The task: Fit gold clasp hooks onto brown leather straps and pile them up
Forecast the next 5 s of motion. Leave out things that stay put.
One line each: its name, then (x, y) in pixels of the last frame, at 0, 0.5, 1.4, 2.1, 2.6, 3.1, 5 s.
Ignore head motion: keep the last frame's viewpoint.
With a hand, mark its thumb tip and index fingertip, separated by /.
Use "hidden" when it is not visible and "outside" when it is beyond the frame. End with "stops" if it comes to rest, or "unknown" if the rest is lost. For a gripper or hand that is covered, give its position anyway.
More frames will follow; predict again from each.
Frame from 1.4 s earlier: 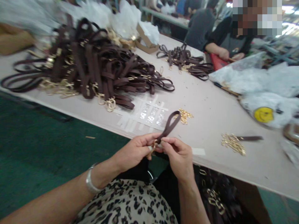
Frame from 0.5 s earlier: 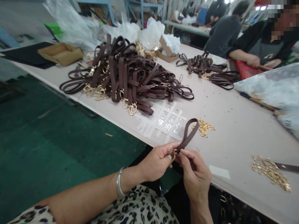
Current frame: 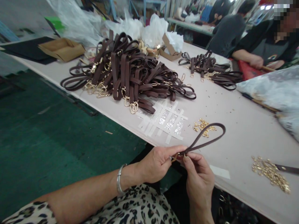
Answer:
brown leather strap with gold clasp: (199, 142) (191, 148) (192, 149) (193, 143) (197, 147) (201, 140) hidden
left hand: (170, 160)/(189, 149) (177, 161)/(185, 151) (185, 163)/(180, 153) (182, 161)/(184, 156) (175, 158)/(184, 157) (180, 154)/(187, 151) unknown
right hand: (186, 158)/(188, 158) (187, 156)/(188, 156) (254, 170)/(250, 165) (191, 163)/(192, 159) (186, 161)/(183, 161) (191, 156)/(192, 155) unknown

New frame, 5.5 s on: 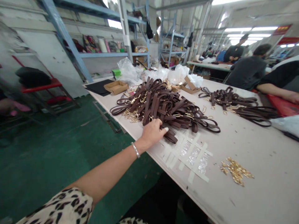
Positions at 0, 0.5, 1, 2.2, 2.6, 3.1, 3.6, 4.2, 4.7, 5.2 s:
brown leather strap with gold clasp: hidden (155, 110) (162, 131) (179, 152) (177, 148) (199, 156) (245, 136) (242, 145) (256, 151) (259, 154)
left hand: (163, 127)/(160, 124) (160, 129)/(157, 129) (162, 145)/(162, 145) (176, 161)/(174, 156) (176, 160)/(173, 155) (199, 172)/(193, 163) (241, 150)/(239, 146) (230, 157)/(243, 155) (227, 157)/(247, 159) (242, 160)/(242, 158)

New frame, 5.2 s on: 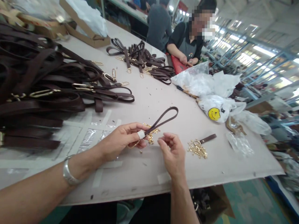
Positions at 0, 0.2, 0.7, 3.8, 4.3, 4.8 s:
brown leather strap with gold clasp: (159, 122) (159, 119) (156, 128) hidden hidden hidden
left hand: (147, 136)/(150, 131) (151, 139)/(151, 134) (147, 145)/(151, 136) outside outside outside
right hand: (163, 142)/(166, 137) (188, 150)/(188, 145) (187, 153)/(188, 149) (187, 191)/(186, 181) unknown

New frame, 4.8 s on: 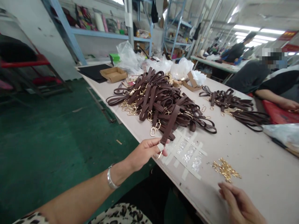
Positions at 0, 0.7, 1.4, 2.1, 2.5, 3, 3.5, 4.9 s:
brown leather strap with gold clasp: (169, 128) (238, 192) (224, 186) (231, 196) (209, 179) (216, 175) (217, 175) (219, 178)
left hand: (166, 149)/(168, 151) (207, 194)/(208, 184) (202, 197)/(212, 194) (223, 218)/(218, 215) (210, 204)/(203, 195) (206, 197)/(206, 191) (202, 195)/(206, 191) (193, 188)/(205, 191)
right hand: (220, 193)/(221, 187) (210, 205)/(209, 203) (210, 202)/(208, 200) (222, 217)/(230, 211) outside (279, 222)/(282, 220) (208, 195)/(208, 190) (210, 196)/(208, 192)

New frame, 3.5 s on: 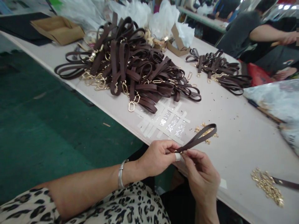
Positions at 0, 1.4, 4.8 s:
left hand: (180, 158)/(184, 154) (172, 154)/(183, 154) (132, 97)/(139, 91)

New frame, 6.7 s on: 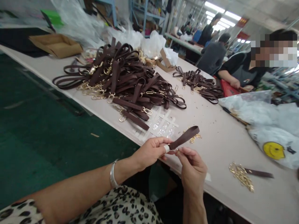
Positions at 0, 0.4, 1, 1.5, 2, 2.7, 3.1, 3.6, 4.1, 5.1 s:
brown leather strap with gold clasp: (182, 139) (183, 139) (186, 144) (183, 142) (179, 143) (184, 146) (189, 148) (199, 161) hidden hidden
brown leather strap with gold clasp: (131, 106) (131, 106) (131, 106) (131, 106) (131, 106) (131, 106) (131, 106) (131, 106) (137, 106) (160, 126)
left hand: (171, 148)/(175, 144) (169, 153)/(178, 148) (165, 158)/(178, 153) (173, 156)/(171, 152) (174, 157)/(171, 152) (171, 161)/(173, 157) (168, 159)/(176, 159) (173, 167)/(181, 164) (137, 109)/(140, 104) (157, 135)/(158, 130)
right hand: (178, 153)/(181, 150) (176, 153)/(178, 151) (178, 156)/(183, 155) (223, 165)/(223, 162) (232, 166)/(229, 162) (176, 159)/(177, 157) (178, 161)/(179, 160) unknown

